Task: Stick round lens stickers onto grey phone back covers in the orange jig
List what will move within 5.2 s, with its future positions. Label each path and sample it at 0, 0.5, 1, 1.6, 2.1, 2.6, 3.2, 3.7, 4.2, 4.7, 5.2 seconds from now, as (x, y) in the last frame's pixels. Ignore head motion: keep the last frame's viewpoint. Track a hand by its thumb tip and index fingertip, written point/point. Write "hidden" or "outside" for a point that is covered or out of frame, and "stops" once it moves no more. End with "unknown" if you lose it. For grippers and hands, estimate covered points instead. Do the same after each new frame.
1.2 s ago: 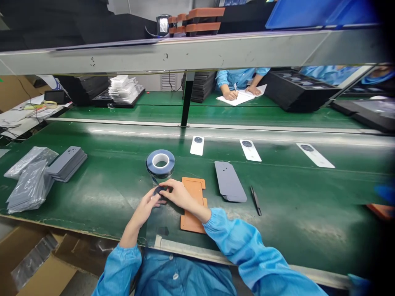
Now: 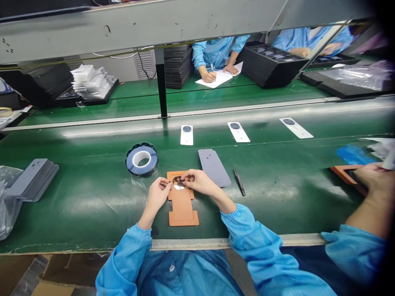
round black lens sticker: (179, 183) (179, 183) (179, 183) (180, 182) (179, 184) (179, 184) hidden hidden hidden hidden (166, 183)
grey and white phone back cover: (214, 167) (214, 167) (214, 167) (214, 167) (213, 167) (209, 172) (181, 197) (182, 198) (183, 200) (181, 198) (167, 198)
left hand: (171, 184)/(169, 184) (171, 183)/(170, 184) (173, 182)/(169, 184) (173, 183)/(169, 185) (168, 186)/(167, 187) (167, 193)/(166, 191) (174, 195)/(172, 177) (174, 196)/(176, 179) unknown
right hand: (185, 183)/(182, 181) (185, 183)/(182, 182) (185, 183)/(183, 182) (188, 182)/(189, 180) (208, 159)/(209, 147) (207, 156)/(208, 146) (185, 186)/(182, 175) (186, 188)/(181, 177) (188, 190)/(179, 184) (189, 198)/(186, 189) (178, 209)/(174, 196)

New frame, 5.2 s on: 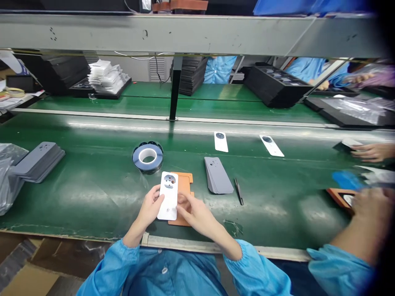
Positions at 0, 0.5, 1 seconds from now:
round black lens sticker: (169, 181) (180, 137) (178, 135)
grey and white phone back cover: (168, 196) (180, 146) (176, 141)
clear backing strip of sticker roll: hidden (137, 205) (135, 213)
left hand: (168, 194)/(166, 186) (139, 184)/(138, 180) (139, 189)/(141, 179)
right hand: (179, 207)/(176, 195) (188, 154)/(187, 148) (176, 148)/(175, 149)

